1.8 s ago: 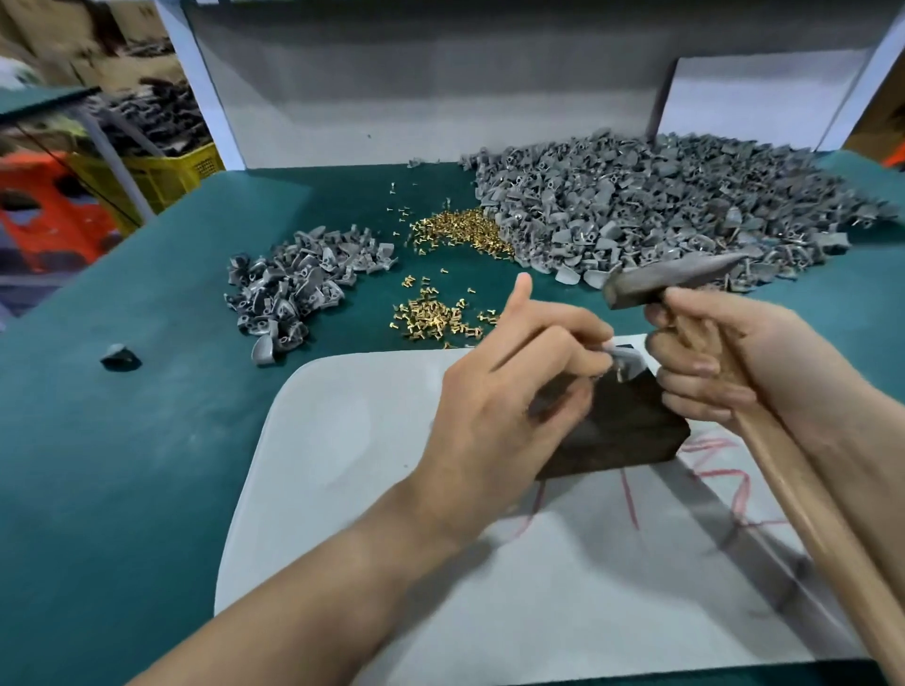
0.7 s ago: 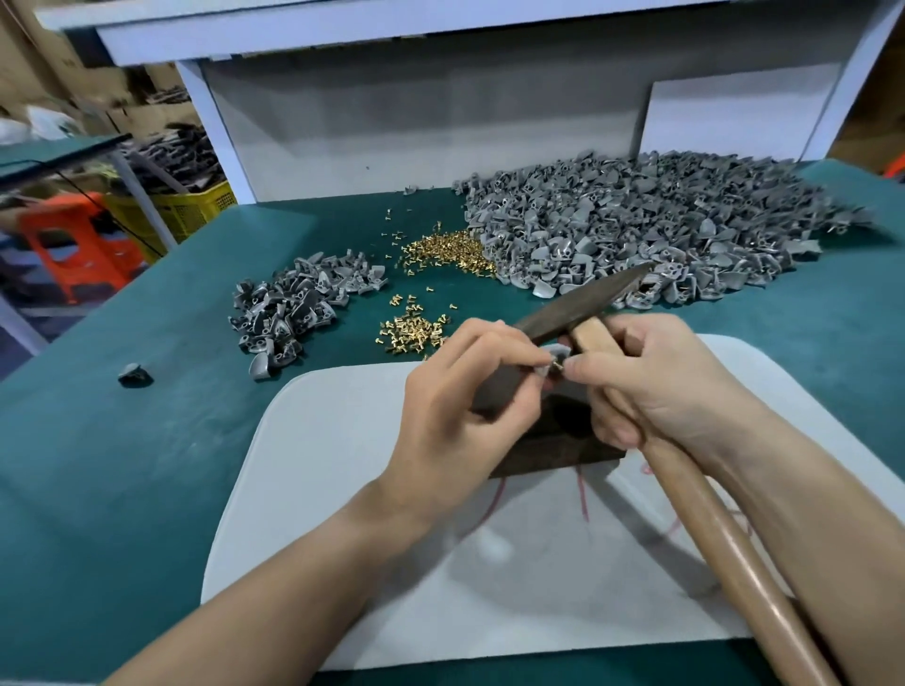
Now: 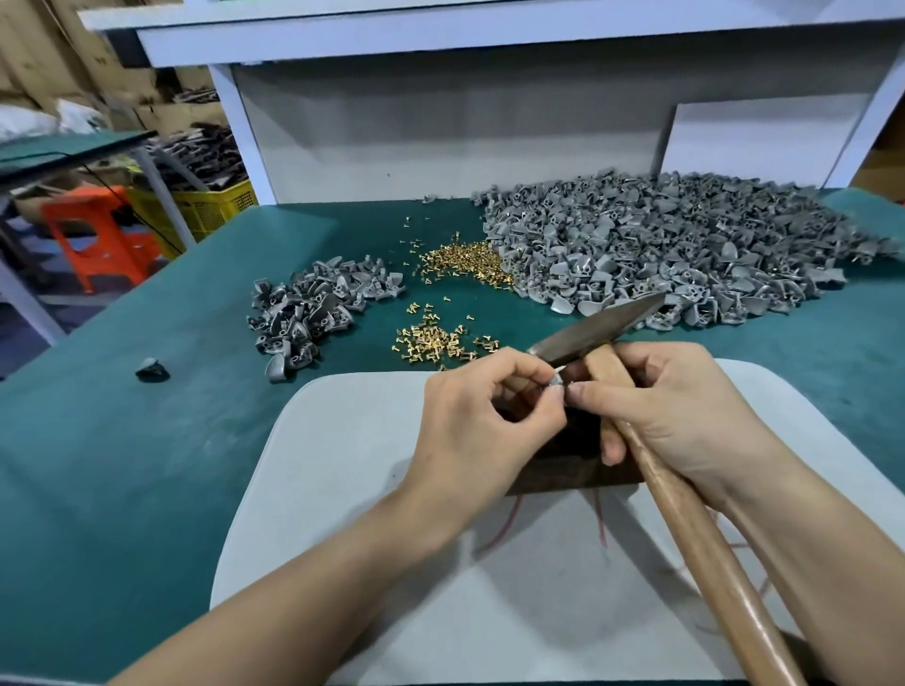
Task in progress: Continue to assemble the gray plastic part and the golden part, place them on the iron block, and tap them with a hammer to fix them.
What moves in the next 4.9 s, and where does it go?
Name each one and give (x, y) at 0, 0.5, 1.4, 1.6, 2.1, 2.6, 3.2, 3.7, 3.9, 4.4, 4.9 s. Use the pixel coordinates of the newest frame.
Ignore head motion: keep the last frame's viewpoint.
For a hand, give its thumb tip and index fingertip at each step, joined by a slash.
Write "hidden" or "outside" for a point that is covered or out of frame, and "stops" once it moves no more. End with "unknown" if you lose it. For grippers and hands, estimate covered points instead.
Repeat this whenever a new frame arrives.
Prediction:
wooden-handled hammer: (667, 481) (665, 482) (650, 485) (648, 489) (670, 483) (690, 469) (691, 470) (687, 470) (714, 463) (699, 446) (683, 477)
gray plastic part with golden rivet: (560, 382) (566, 386) (575, 379) (574, 380) (569, 384) (568, 375) (548, 374) (546, 387) (554, 387) (545, 392) (543, 399)
left hand: (560, 388)/(558, 386) (565, 387)/(562, 374) (561, 379)/(562, 383) (560, 378)/(560, 384) (555, 372)/(566, 376) (546, 368)/(555, 365) (548, 367)/(567, 364) (561, 387)/(578, 379) (543, 380)/(544, 377) (535, 394)/(527, 398) (537, 396)/(524, 402)
right hand: (560, 391)/(559, 389) (574, 405)/(579, 415) (565, 419)/(570, 428) (559, 417)/(571, 429) (566, 385)/(579, 402) (589, 354)/(579, 383) (600, 354)/(583, 375) (604, 365)/(587, 385) (606, 335)/(621, 374) (563, 314)/(598, 369) (569, 327)/(582, 379)

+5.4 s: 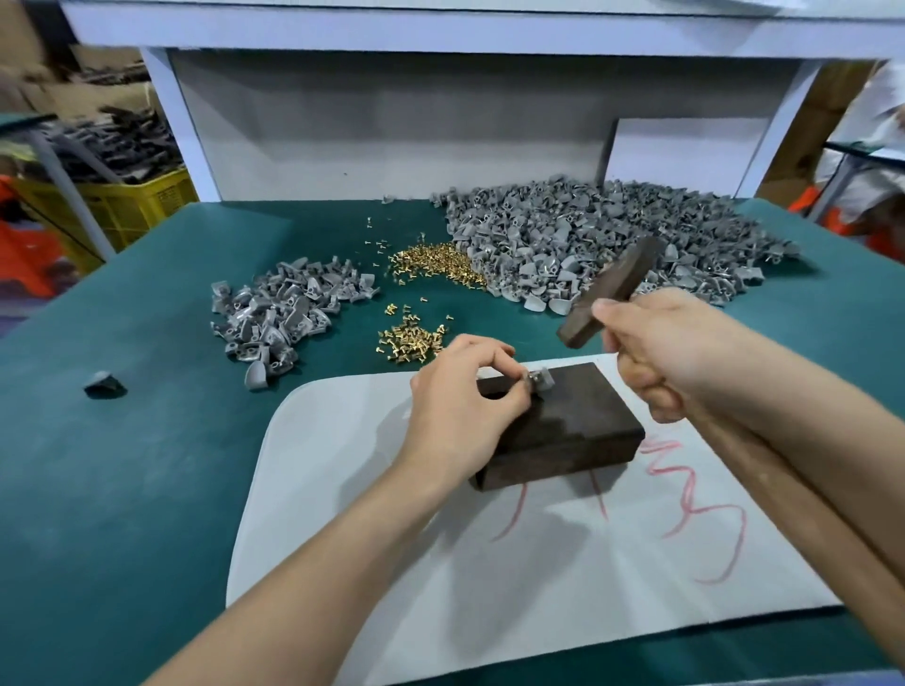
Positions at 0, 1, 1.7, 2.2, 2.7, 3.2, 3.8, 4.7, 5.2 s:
wooden-handled hammer: (714, 424) (664, 440) (706, 408) (689, 425) (686, 430) (682, 430) (682, 428) (748, 508) (748, 508)
gray plastic part with golden rivet: (540, 380) (560, 362) (551, 307) hidden hidden hidden hidden hidden hidden
gray plastic part with golden rivet: hidden hidden hidden hidden hidden hidden hidden (570, 385) (585, 401)
gray plastic part: hidden hidden hidden hidden hidden hidden hidden (553, 378) (502, 365)
left hand: (528, 379)/(526, 382) (523, 364)/(541, 360) (551, 313)/(544, 307) (432, 312)/(436, 303) (444, 312)/(451, 318) (301, 311)/(311, 304) (316, 297)/(328, 296) (529, 326)/(535, 332) (504, 312)/(511, 309)
right hand: (586, 302)/(602, 343) (570, 360)/(565, 360) (633, 359)/(639, 375) (639, 352)/(673, 383) (628, 357)/(665, 388) (618, 359)/(668, 388) (633, 339)/(673, 359) (576, 401)/(596, 390) (609, 382)/(575, 394)

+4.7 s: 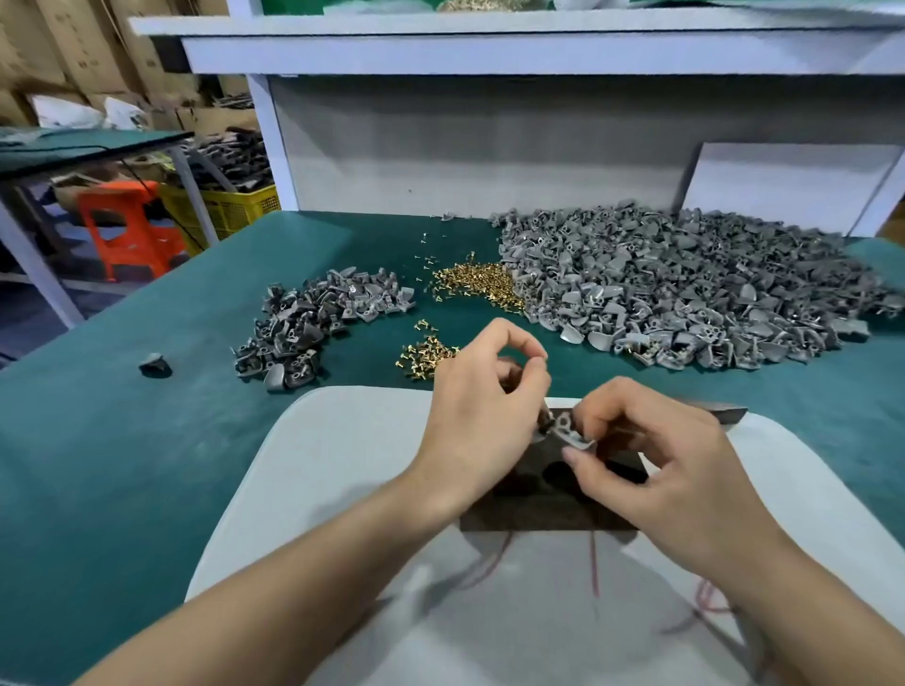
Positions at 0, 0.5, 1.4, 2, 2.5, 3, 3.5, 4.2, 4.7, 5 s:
gray plastic part with golden rivet: (570, 431) (588, 452) (594, 452) (590, 421) (598, 397) (609, 397) (607, 400) (606, 410) (611, 414) (610, 404)
gray plastic part: (542, 421) (492, 398) (416, 362) stops
left hand: (538, 360)/(542, 366) (515, 341)/(522, 339) (586, 444)/(592, 427) (581, 437)/(586, 404) (595, 417)/(605, 380) (602, 415)/(618, 377) (601, 421)/(610, 388) (603, 434)/(611, 395) (607, 438)/(614, 400) (608, 426)/(613, 389)
right hand: (568, 451)/(593, 442) (619, 435)/(578, 442) (601, 446)/(603, 452) (587, 430)/(598, 438) (607, 401)/(612, 408) (615, 396)/(630, 416) (609, 398)/(626, 417) (607, 410)/(630, 436) (611, 415)/(635, 438) (639, 402)/(643, 428)

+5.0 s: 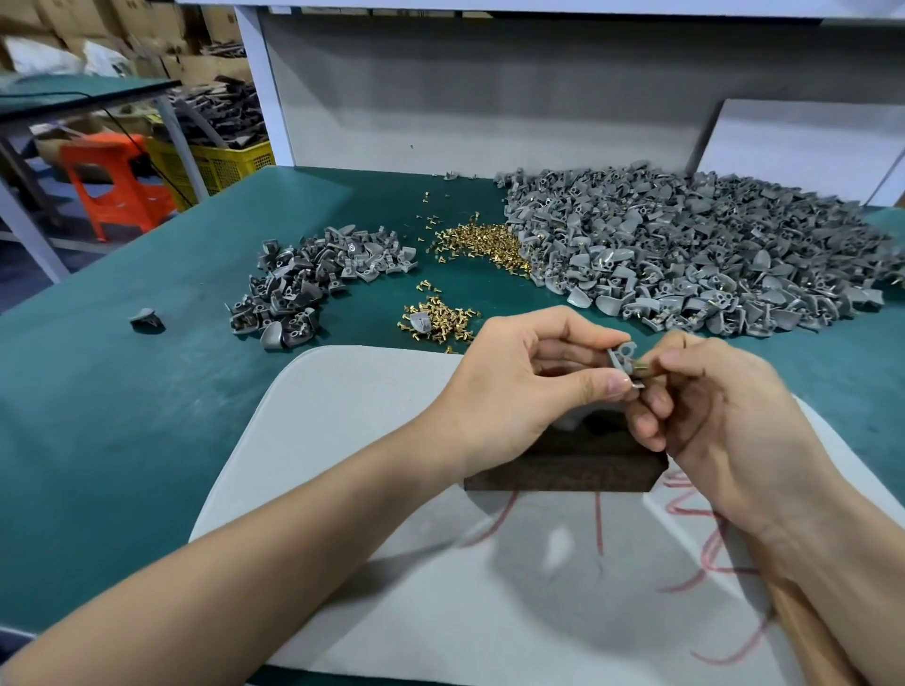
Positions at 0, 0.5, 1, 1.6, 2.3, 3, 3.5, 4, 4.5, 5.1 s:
wooden-handled hammer: (762, 559) (762, 559) (762, 559) (762, 559) (762, 559) (783, 526) (747, 529) (704, 539) (713, 543) (722, 547)
gray plastic part with golden rivet: (625, 364) (623, 358) (624, 359) (621, 367) (624, 347) (567, 405) (559, 405) stops
left hand: (621, 386)/(628, 348) (621, 382)/(624, 346) (608, 369)/(627, 333) (605, 378)/(624, 342) (610, 363)/(629, 319) (558, 393)/(557, 389) (543, 404)/(541, 397) (541, 403)/(535, 399) (535, 406)/(531, 405) (534, 407)/(529, 411)
right hand: (656, 362)/(659, 388) (642, 370)/(646, 380) (632, 380)/(632, 369) (638, 369)/(635, 380) (625, 362)/(637, 355) (683, 413)/(728, 443) (603, 351)/(649, 390) (579, 360)/(617, 401) (598, 354)/(644, 403) (591, 351)/(622, 397)

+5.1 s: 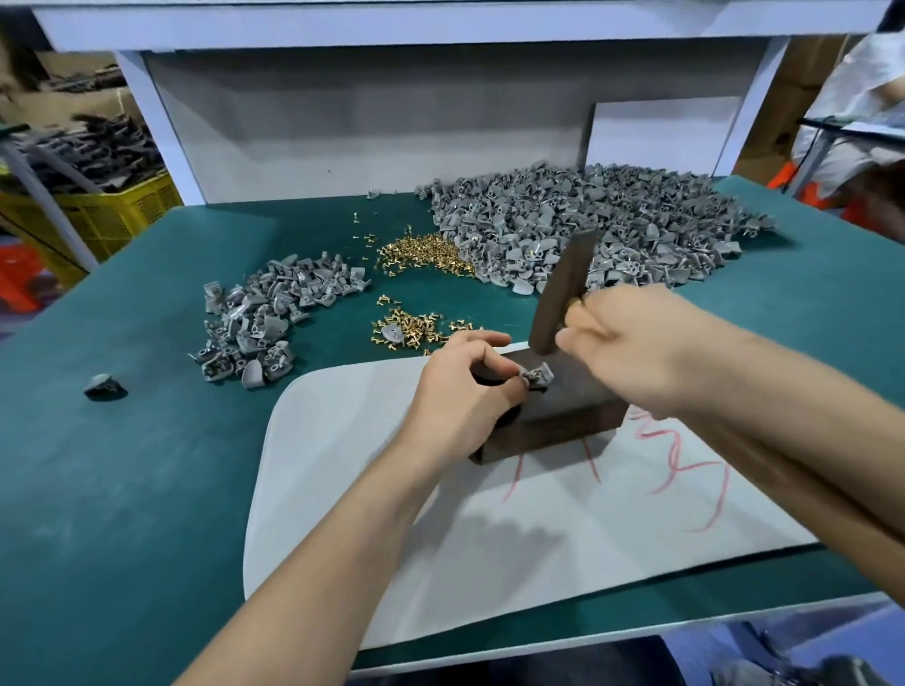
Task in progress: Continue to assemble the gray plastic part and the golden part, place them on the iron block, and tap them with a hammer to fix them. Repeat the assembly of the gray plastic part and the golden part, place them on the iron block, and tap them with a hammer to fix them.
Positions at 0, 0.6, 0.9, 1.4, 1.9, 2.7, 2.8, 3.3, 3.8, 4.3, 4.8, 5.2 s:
wooden-handled hammer: (696, 424) (681, 400) (648, 436) (650, 433) (664, 449) (661, 446) (655, 442) (651, 439) (672, 411) (703, 422) stops
gray plastic part with golden rivet: (537, 376) (539, 373) (531, 370) (532, 377) (534, 375) (530, 375) (529, 372) (531, 371) (548, 374) (543, 376) (530, 372) (524, 354)
left hand: (518, 382)/(517, 385) (521, 376)/(525, 381) (521, 380)/(523, 378) (527, 382)/(530, 381) (527, 382)/(530, 381) (528, 380)/(527, 376) (529, 380)/(528, 377) (528, 379)/(526, 374) (535, 375)/(533, 375) (529, 370)/(528, 372) (525, 356)/(519, 356) (521, 372)/(526, 338)
right hand: (560, 324)/(595, 353) (564, 326)/(593, 338) (539, 377)/(548, 379) (545, 366)/(564, 374) (542, 372)/(554, 375) (537, 374)/(561, 374) (535, 377)/(561, 377) (542, 371)/(567, 379) (547, 344)/(577, 368) (582, 311)/(585, 306) (530, 370)/(526, 372) (527, 358)/(528, 355)

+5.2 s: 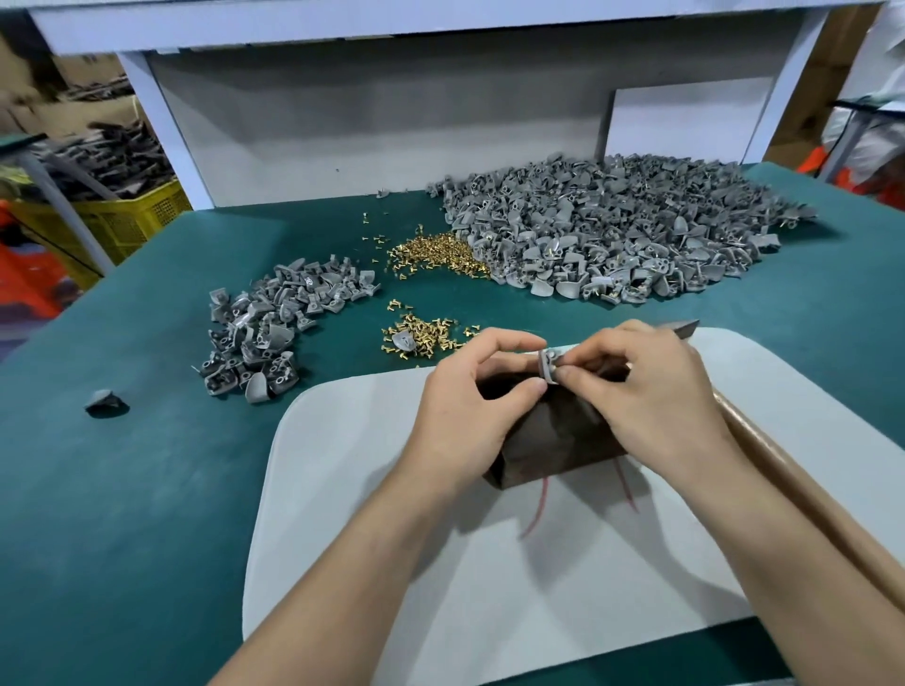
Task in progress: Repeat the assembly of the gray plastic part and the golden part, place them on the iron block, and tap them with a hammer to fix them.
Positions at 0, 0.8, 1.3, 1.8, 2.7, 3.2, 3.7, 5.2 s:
right hand: (552, 370)/(554, 368) (558, 376)/(557, 372) (555, 379)/(559, 382) (560, 379)/(567, 383) (565, 379)/(560, 378) (564, 381)/(566, 383) (564, 380)/(571, 387) (573, 369)/(577, 378)

